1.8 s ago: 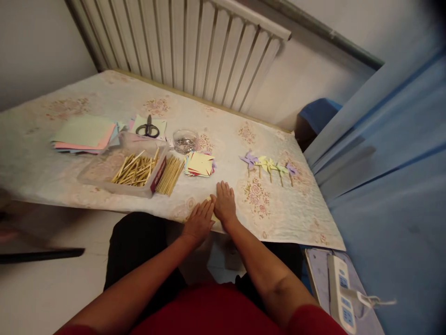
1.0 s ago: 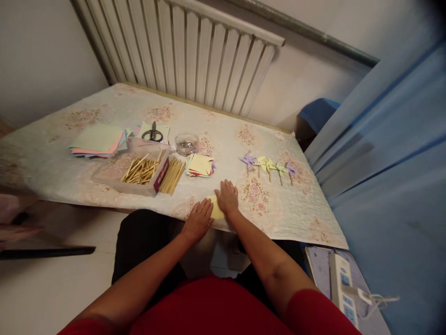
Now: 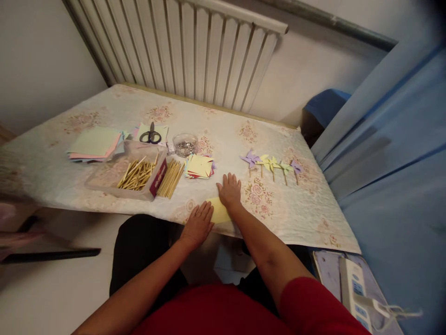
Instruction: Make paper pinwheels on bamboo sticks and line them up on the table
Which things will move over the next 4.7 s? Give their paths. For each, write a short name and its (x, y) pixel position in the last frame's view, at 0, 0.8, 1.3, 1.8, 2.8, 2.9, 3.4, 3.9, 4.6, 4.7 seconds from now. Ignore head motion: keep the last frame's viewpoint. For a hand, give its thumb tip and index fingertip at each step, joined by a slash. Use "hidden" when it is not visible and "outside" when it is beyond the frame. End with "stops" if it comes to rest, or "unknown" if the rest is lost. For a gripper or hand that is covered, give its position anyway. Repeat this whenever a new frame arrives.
left hand: (211, 221)/(214, 208) (218, 206)/(221, 195) (225, 204)/(226, 193) unknown
right hand: (219, 183)/(224, 175) (218, 221)/(220, 203) (214, 228)/(219, 207) (221, 230)/(222, 212) (219, 230)/(221, 211) (220, 230)/(223, 212) (219, 232)/(223, 210) (215, 221)/(218, 203) (214, 227)/(215, 207) (214, 227)/(215, 207)

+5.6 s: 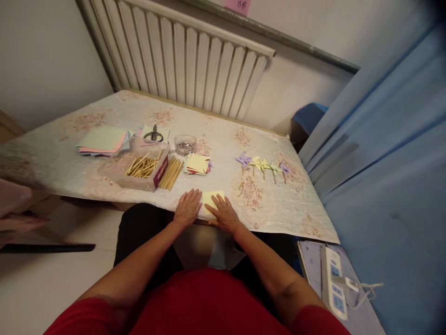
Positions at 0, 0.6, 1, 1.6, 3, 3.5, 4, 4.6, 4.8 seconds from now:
left hand: (200, 203)/(202, 193) (201, 209)/(202, 207) (207, 207)/(203, 207) (202, 206)/(201, 212) (206, 203)/(207, 199) (207, 205)/(211, 200) (204, 205)/(210, 199) (207, 207)/(210, 204) (210, 208)/(211, 205)
right hand: (209, 224)/(206, 205) (224, 202)/(228, 195) (220, 204)/(225, 196) (223, 205)/(224, 205) (216, 216)/(211, 213) (214, 217)/(210, 210) (214, 217)/(210, 209) (216, 213)/(212, 215) (216, 211)/(214, 215)

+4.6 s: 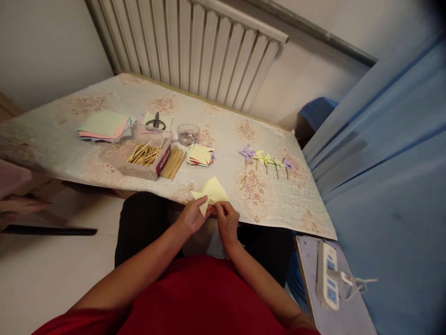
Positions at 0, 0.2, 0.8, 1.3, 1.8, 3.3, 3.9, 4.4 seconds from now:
pale yellow folded paper: (210, 194) (212, 194) (213, 194) (213, 195) (216, 202) (213, 202) stops
left hand: (209, 198)/(213, 195) (212, 199)/(214, 196) (215, 202)/(216, 196) (214, 204)/(215, 196) (214, 209)/(217, 199) (215, 204)/(211, 205) (211, 202)/(207, 202) (213, 202)/(211, 199)
right hand: (218, 204)/(214, 206) (219, 202)/(216, 206) (218, 202)/(215, 208) (217, 203)/(215, 209) (226, 195)/(225, 192) (214, 203)/(213, 201) (226, 198)/(226, 197) (219, 216)/(215, 207)

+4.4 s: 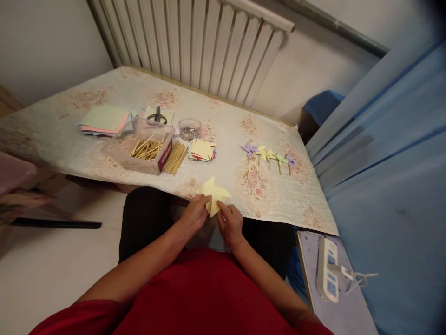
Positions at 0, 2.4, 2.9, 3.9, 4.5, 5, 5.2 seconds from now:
pale yellow folded paper: (213, 195) (217, 195) (217, 197) (216, 197) (216, 200) (223, 208) (223, 210)
left hand: (215, 196)/(213, 194) (216, 200)/(214, 199) (217, 201)/(215, 201) (217, 201)/(215, 201) (216, 201)/(214, 201) (221, 213)/(222, 211) (219, 213)/(222, 212)
right hand: (221, 211)/(217, 201) (222, 201)/(219, 207) (222, 202)/(220, 207) (219, 202)/(218, 207) (235, 194)/(234, 200) (228, 204)/(224, 195) (225, 210)/(224, 211)

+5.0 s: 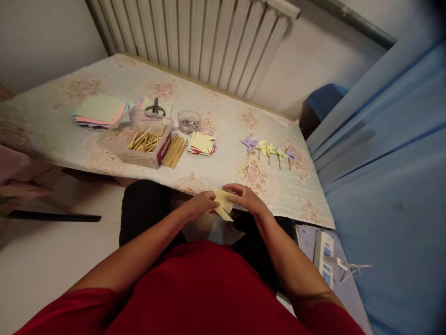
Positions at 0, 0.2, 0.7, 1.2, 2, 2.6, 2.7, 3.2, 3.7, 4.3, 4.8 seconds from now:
pale yellow folded paper: (222, 202) (223, 204) (221, 204) (221, 194) (216, 195) (216, 195) (216, 195) stops
left hand: (221, 206)/(222, 205) (219, 207)/(221, 205) (218, 207)/(220, 205) (213, 192)/(217, 195) (217, 197)/(216, 196) (215, 195)/(214, 192) (215, 195)/(214, 193) (218, 195)/(218, 194) (219, 195)/(220, 194) (220, 197)/(220, 198) (221, 198)/(220, 199)
right hand: (228, 198)/(223, 189) (225, 204)/(224, 205) (222, 205)/(219, 206) (223, 194)/(220, 193) (217, 195)/(215, 195) (227, 207)/(226, 198) (223, 210)/(220, 201) (223, 208)/(219, 200) (223, 206)/(218, 204) (222, 200)/(222, 205) (221, 200)/(221, 206)

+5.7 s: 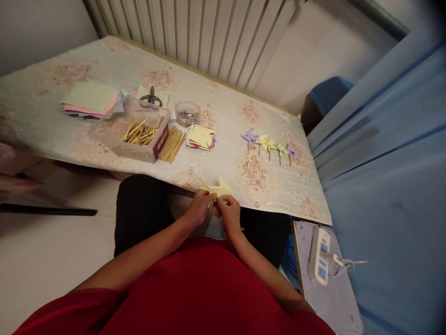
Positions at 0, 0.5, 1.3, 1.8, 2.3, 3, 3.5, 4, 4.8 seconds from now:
pale yellow folded paper: (218, 191) (218, 191) (219, 202) (220, 205) (220, 194) (216, 194) (215, 190) stops
left hand: (219, 196)/(217, 199) (217, 194)/(216, 195) (218, 203)/(218, 203) (216, 207)/(221, 205) (217, 197)/(218, 195) (218, 195)/(219, 195) (216, 190)/(217, 190) (217, 190)/(218, 191) (218, 193)/(219, 195)
right hand: (217, 197)/(218, 202) (221, 197)/(222, 200) (222, 201)/(219, 200) (218, 204)/(219, 204) (222, 193)/(223, 194) (217, 193)/(219, 194) (224, 207)/(222, 199) (221, 205)/(217, 198) (222, 197)/(221, 203)

